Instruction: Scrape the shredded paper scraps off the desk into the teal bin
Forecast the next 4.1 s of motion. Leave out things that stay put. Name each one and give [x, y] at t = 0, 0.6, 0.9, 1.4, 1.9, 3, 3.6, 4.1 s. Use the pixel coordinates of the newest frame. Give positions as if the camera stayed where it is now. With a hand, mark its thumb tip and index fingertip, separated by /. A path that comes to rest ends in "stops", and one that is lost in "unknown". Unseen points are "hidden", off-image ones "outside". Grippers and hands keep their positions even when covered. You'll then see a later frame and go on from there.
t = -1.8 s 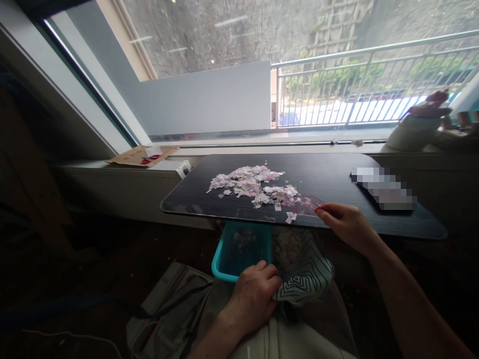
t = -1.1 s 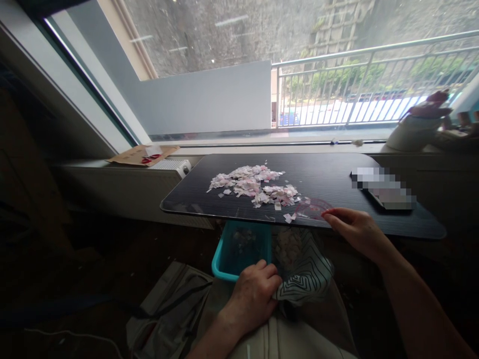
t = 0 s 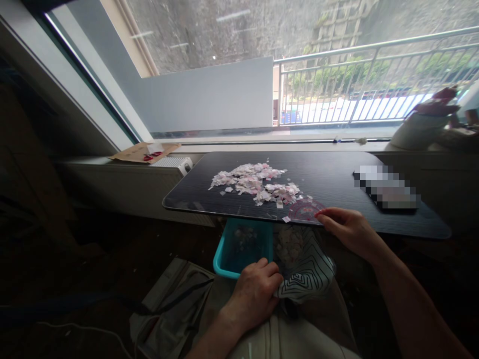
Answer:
teal plastic bin: [244, 247] [244, 248] [244, 248] [243, 247] [246, 247] [270, 246] [235, 247] [243, 249]
tray with black line pattern: [304, 263] [304, 263] [304, 263] [303, 263] [305, 263] [338, 280] [295, 262] [306, 264]
pink transparent protractor: [306, 210] [320, 204] [323, 206] [323, 203] [329, 204] [309, 220] [320, 192] [322, 193]
left hand: [277, 290]/[279, 289] [277, 288]/[278, 289] [277, 288]/[278, 289] [277, 288]/[278, 289] [278, 284]/[279, 288] [302, 288]/[301, 285] [265, 286]/[267, 283] [279, 285]/[277, 286]
right hand: [317, 216]/[315, 220] [330, 213]/[326, 214] [332, 216]/[330, 215] [332, 211]/[331, 212] [340, 217]/[337, 213] [324, 234]/[321, 233] [328, 199]/[327, 202] [331, 199]/[329, 198]

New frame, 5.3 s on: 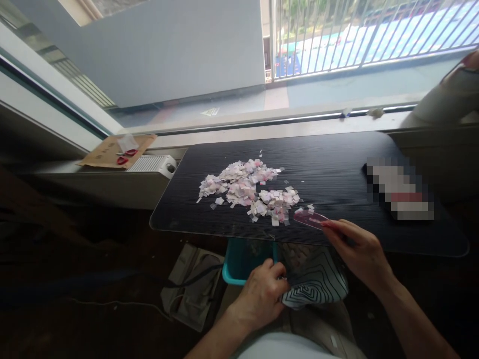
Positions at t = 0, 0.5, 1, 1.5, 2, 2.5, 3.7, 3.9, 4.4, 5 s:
teal plastic bin: [249, 261] [249, 258] [247, 258] [249, 257] [240, 259] [240, 259] [258, 258] stops
tray with black line pattern: [313, 276] [310, 276] [307, 276] [307, 276] [300, 275] [299, 275] [320, 283] stops
pink transparent protractor: [311, 219] [289, 211] [280, 219] [275, 229] [293, 230] [306, 239] [291, 226] [295, 226] [285, 229] [279, 232]
left hand: [284, 297]/[285, 296] [279, 299]/[279, 295] [278, 298]/[277, 294] [280, 297]/[280, 293] [268, 298]/[271, 297] [263, 295]/[271, 295] [289, 300]/[290, 298] stops
right hand: [328, 232]/[323, 228] [298, 222]/[294, 218] [291, 230]/[288, 228] [287, 238]/[284, 237] [305, 240]/[305, 241] [320, 249]/[318, 251] [305, 234]/[302, 234] [305, 235]/[302, 236] [297, 236]/[294, 238] [292, 238]/[290, 241]

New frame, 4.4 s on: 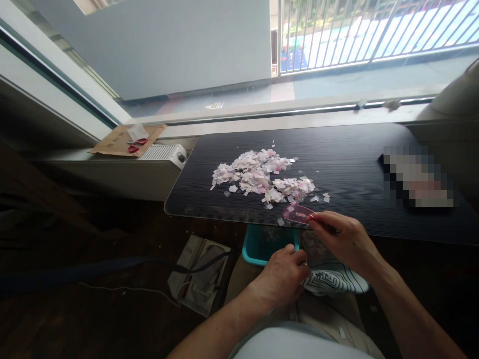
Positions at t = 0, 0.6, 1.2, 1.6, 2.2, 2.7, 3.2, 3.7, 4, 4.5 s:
teal plastic bin: [270, 244] [269, 245] [266, 250] [261, 262] [265, 256] [252, 270] [261, 261] stops
tray with black line pattern: [332, 269] [331, 270] [330, 268] [327, 271] [329, 281] [323, 290] [333, 288] [333, 284] stops
pink transparent protractor: [300, 214] [294, 217] [307, 214] [334, 200] [357, 218] [342, 197] [343, 200] [348, 207] [349, 213] [347, 198]
left hand: [301, 282]/[302, 280] [302, 284]/[301, 281] [299, 292]/[301, 290] [290, 305]/[302, 294] [292, 302]/[292, 305] [279, 326]/[285, 326] [286, 318]/[292, 315] [284, 310]/[293, 309] [285, 314]/[295, 309] [286, 314]/[297, 309]
right hand: [313, 220]/[309, 224] [308, 223]/[305, 227] [321, 223]/[317, 221] [347, 212]/[346, 207] [372, 236]/[371, 228] [355, 210]/[350, 205] [356, 209]/[350, 205] [364, 218]/[357, 215] [366, 226]/[359, 224] [361, 209]/[356, 205]

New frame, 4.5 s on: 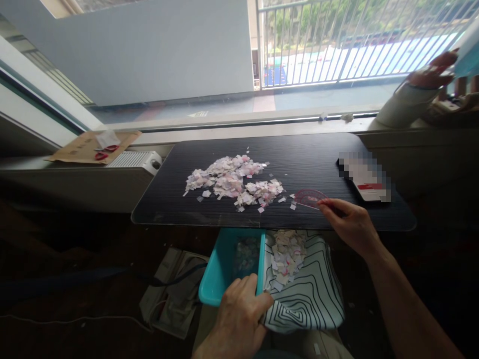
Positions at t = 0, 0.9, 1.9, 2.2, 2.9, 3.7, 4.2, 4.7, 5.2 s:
teal plastic bin: [234, 266] [235, 265] [235, 264] [235, 265] [236, 265] [237, 264] [267, 259] [278, 258] [275, 257]
tray with black line pattern: [303, 280] [304, 279] [303, 278] [303, 279] [304, 279] [306, 278] [339, 293] [353, 294] [350, 292]
pink transparent protractor: [310, 198] [307, 207] [308, 204] [311, 207] [310, 209] [314, 202] [306, 203] [316, 208] [306, 220]
left hand: [255, 317]/[266, 310] [254, 316]/[265, 310] [258, 313]/[265, 310] [258, 312]/[267, 309] [258, 312]/[268, 308] [262, 307]/[269, 305] [292, 316]/[290, 315] [307, 316]/[303, 311] unknown
right hand: [320, 207]/[317, 204] [318, 214]/[315, 212] [318, 212]/[317, 209] [321, 216]/[319, 214] [320, 218]/[318, 216] [325, 212]/[323, 209] [317, 214]/[314, 211] [327, 220]/[324, 217] [318, 226]/[315, 226]

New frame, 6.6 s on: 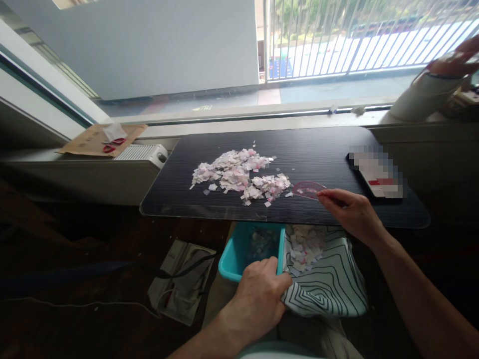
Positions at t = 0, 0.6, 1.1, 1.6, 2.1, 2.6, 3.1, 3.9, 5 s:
teal plastic bin: [253, 251] [243, 253] [243, 252] [243, 253] [244, 253] [243, 253] [250, 252] [248, 252] [272, 249]
tray with black line pattern: [324, 271] [310, 268] [310, 268] [310, 268] [310, 267] [309, 267] [318, 272] [317, 269] [343, 284]
pink transparent protractor: [308, 189] [307, 196] [314, 193] [303, 199] [308, 201] [319, 214] [318, 186] [325, 215] [295, 215]
left hand: [277, 297]/[282, 294] [266, 293]/[273, 291] [264, 294]/[273, 292] [265, 293]/[272, 291] [265, 294]/[272, 292] [264, 293]/[273, 290] [272, 297]/[279, 296] [270, 291]/[277, 291] [300, 302]/[295, 298]
right hand: [320, 199]/[317, 196] [318, 203]/[315, 201] [323, 201]/[321, 198] [315, 206]/[312, 206] [319, 208]/[316, 207] [332, 221]/[328, 220] [327, 194]/[324, 191] [339, 224]/[336, 222] [308, 222]/[304, 222]

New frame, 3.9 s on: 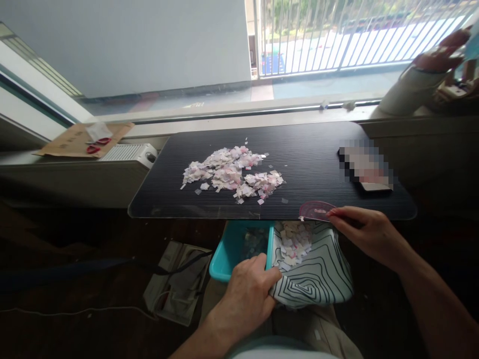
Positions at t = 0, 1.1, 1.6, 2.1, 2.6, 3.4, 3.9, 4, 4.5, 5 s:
teal plastic bin: [242, 250] [266, 246] [256, 248] [222, 249] [224, 249] [225, 250] [234, 246] stops
tray with black line pattern: [311, 264] [336, 277] [324, 276] [283, 258] [288, 259] [290, 264] [300, 263] [300, 263] [297, 261] [297, 260]
pink transparent protractor: [317, 210] [288, 212] [274, 198] [303, 199] [299, 212] [282, 185] [294, 192] [291, 192] [281, 200] [293, 203]
left hand: [265, 288]/[272, 287] [294, 297]/[289, 293] [283, 297]/[280, 292] [241, 284]/[249, 283] [245, 284]/[253, 283] [248, 289]/[253, 287] [257, 283]/[259, 282] [256, 284]/[260, 282] [256, 281]/[261, 279] [254, 278]/[260, 277]
right hand: [331, 218]/[328, 217] [301, 218]/[298, 218] [286, 205]/[283, 208] [315, 207]/[313, 205] [312, 218]/[309, 218] [292, 193]/[289, 192] [304, 199]/[302, 197] [300, 201]/[298, 199] [293, 207]/[291, 208] [305, 210]/[302, 209]

